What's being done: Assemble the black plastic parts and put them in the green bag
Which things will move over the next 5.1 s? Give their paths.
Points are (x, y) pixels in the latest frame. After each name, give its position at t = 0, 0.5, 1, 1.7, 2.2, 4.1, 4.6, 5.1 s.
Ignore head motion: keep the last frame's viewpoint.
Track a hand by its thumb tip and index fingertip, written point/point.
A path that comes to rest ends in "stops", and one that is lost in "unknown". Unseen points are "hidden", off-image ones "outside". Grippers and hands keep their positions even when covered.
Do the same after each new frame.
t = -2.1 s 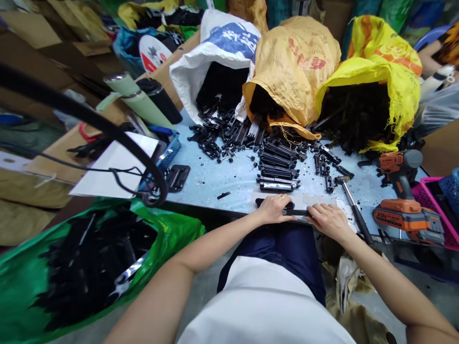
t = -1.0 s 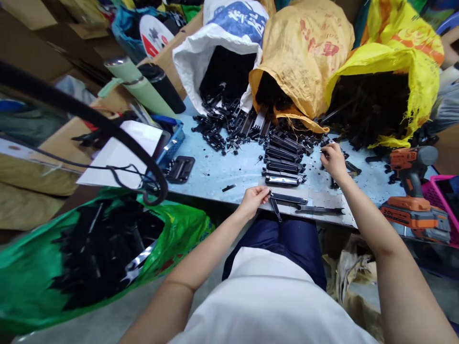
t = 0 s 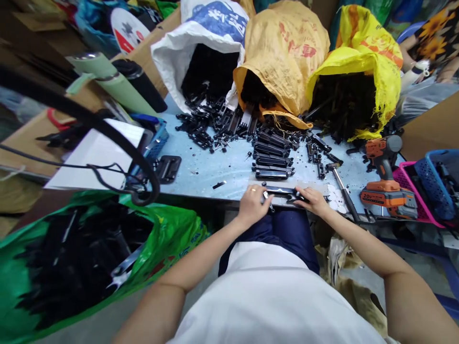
orange cordless drill: (387, 178) (387, 178) (387, 178) (387, 178) (387, 178) (386, 177) (334, 133) (301, 110)
black plastic folding assembly: (280, 194) (293, 194) (284, 193) (271, 190) (295, 196) (265, 188) hidden hidden
bunch of assembled black plastic parts: (272, 156) (272, 156) (272, 156) (272, 156) (272, 156) (267, 167) (271, 165) (271, 162)
left hand: (273, 194)/(271, 189) (292, 202)/(289, 192) (283, 197)/(277, 200) (271, 197)/(266, 202) (283, 200)/(282, 191) (286, 154)/(279, 143) (299, 168)/(291, 152) (299, 167)/(290, 151)
right hand: (296, 203)/(293, 189) (298, 202)/(291, 190) (285, 192)/(279, 180) (266, 190)/(259, 181) (295, 199)/(301, 189) (362, 151)/(372, 160) (314, 134)/(311, 128) (283, 121)/(287, 117)

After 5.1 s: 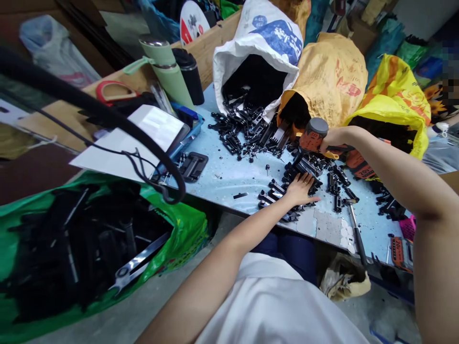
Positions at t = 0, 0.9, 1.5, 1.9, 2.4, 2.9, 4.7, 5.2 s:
orange cordless drill: (336, 147) (324, 166) (305, 171) (298, 182) hidden hidden (335, 207) (392, 228)
bunch of assembled black plastic parts: (293, 185) (288, 193) (285, 196) (285, 201) (291, 192) (292, 191) (289, 191) (295, 190)
left hand: (320, 198)/(311, 179) (314, 212)/(307, 193) (315, 210)/(308, 193) (315, 208)/(308, 192) (305, 190)/(299, 174) (302, 180)/(305, 172) (287, 221)/(289, 200) (287, 222)/(291, 199)
right hand: (315, 152)/(321, 151) (310, 180)/(312, 178) (295, 187)/(299, 183) (288, 199)/(288, 192) unknown

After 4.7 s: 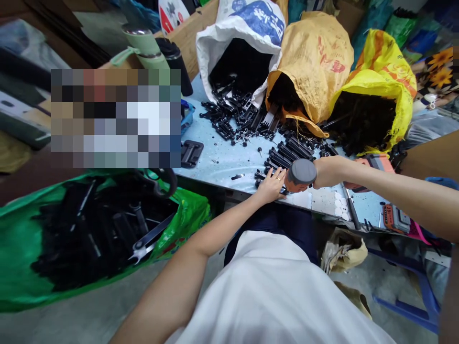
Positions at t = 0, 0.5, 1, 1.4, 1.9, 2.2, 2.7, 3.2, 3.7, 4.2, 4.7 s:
orange cordless drill: (326, 173) (375, 192) (381, 194) (385, 196) stops
small hammer with black grip: (351, 205) (351, 205) (351, 205) (349, 195) (331, 134) (318, 132) (337, 169) (344, 182) stops
bunch of assembled black plastic parts: (284, 167) (289, 166) (288, 163) (287, 169) (287, 167) (287, 166) (288, 166) (284, 169) (285, 167) (274, 192) (230, 189)
left hand: (285, 196)/(286, 177) (285, 197)/(287, 175) (292, 185)/(290, 170) (301, 151)/(295, 145) unknown
right hand: (313, 184)/(315, 183) (359, 180)/(361, 178) unknown

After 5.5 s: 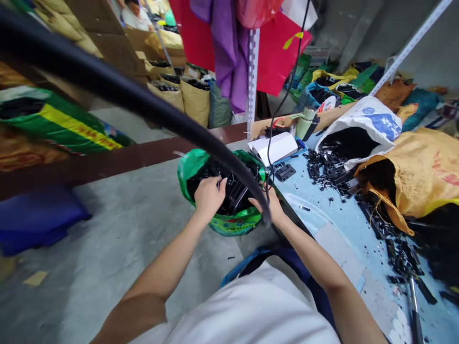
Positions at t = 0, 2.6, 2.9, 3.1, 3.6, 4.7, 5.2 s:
white woven sack with blue print: (360, 131) (355, 139) (358, 138) (353, 139) stops
pile of loose black plastic parts: (328, 171) (328, 171) (328, 171) (332, 180) (319, 186) (332, 199) (332, 199)
black plastic folding assembly: hidden hidden hidden hidden hidden (381, 267) (358, 278)
narrow black plastic strip: hidden hidden hidden hidden (347, 237) (333, 249) (340, 252)
left hand: (223, 182)/(220, 182) (351, 173)/(345, 172) (351, 178)/(352, 173) (357, 189)/(355, 184) (328, 173)/(323, 163) (331, 249)/(335, 249) (344, 252)/(346, 254)

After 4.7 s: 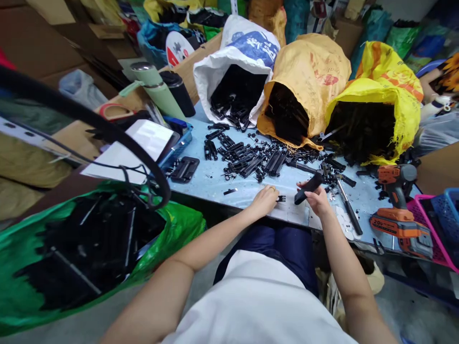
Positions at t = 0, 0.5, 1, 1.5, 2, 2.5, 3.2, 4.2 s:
black plastic folding assembly: (308, 188) (301, 207) (297, 198) (298, 195) (295, 192) (282, 202) (283, 205) (279, 209)
narrow black plastic strip: (277, 198) (281, 198) (288, 198) (290, 196) hidden hidden hidden hidden
long black plastic arm: (303, 167) (303, 167) (303, 167) (303, 167) (303, 167) (307, 170) (324, 198) (303, 213)
left hand: (272, 201)/(275, 199) (280, 197)/(284, 196) (290, 202)/(295, 193) (290, 199)/(295, 189) (289, 195)/(294, 182) (276, 200)/(283, 189) (282, 206)/(287, 202) (293, 220)/(291, 207)
right hand: (302, 192)/(303, 184) (302, 213)/(302, 203) (298, 201)/(292, 188) (300, 197)/(293, 182) (295, 199)/(293, 180) (297, 178)/(295, 169) (329, 207)/(333, 209) (301, 216)/(305, 214)

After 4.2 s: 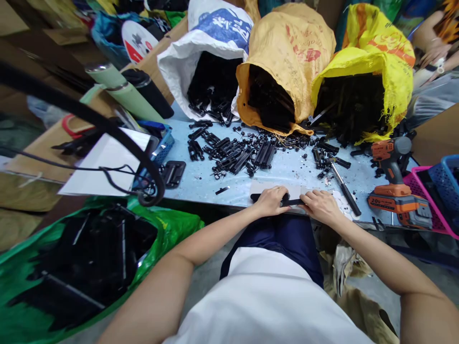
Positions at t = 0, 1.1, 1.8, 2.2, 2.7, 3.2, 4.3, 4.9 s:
black plastic folding assembly: (276, 200) (276, 194) (277, 193) (277, 193) (288, 195) (289, 195) (271, 192) (293, 198)
long black plastic arm: (300, 202) (296, 200) (296, 200) (296, 200) (309, 196) (304, 199) stops
left hand: (290, 209)/(287, 196) (270, 158)/(271, 157) (258, 190)/(261, 187) (260, 189)/(262, 186) (291, 205)/(287, 193) (291, 206)/(288, 195) (269, 197)/(269, 202) (285, 195)/(279, 192)
right hand: (297, 205)/(302, 202) (306, 156)/(305, 154) (294, 188)/(294, 192) (294, 190)/(294, 193) (294, 202)/(289, 191) (298, 204)/(291, 193) (261, 194)/(256, 187) (298, 205)/(310, 203)

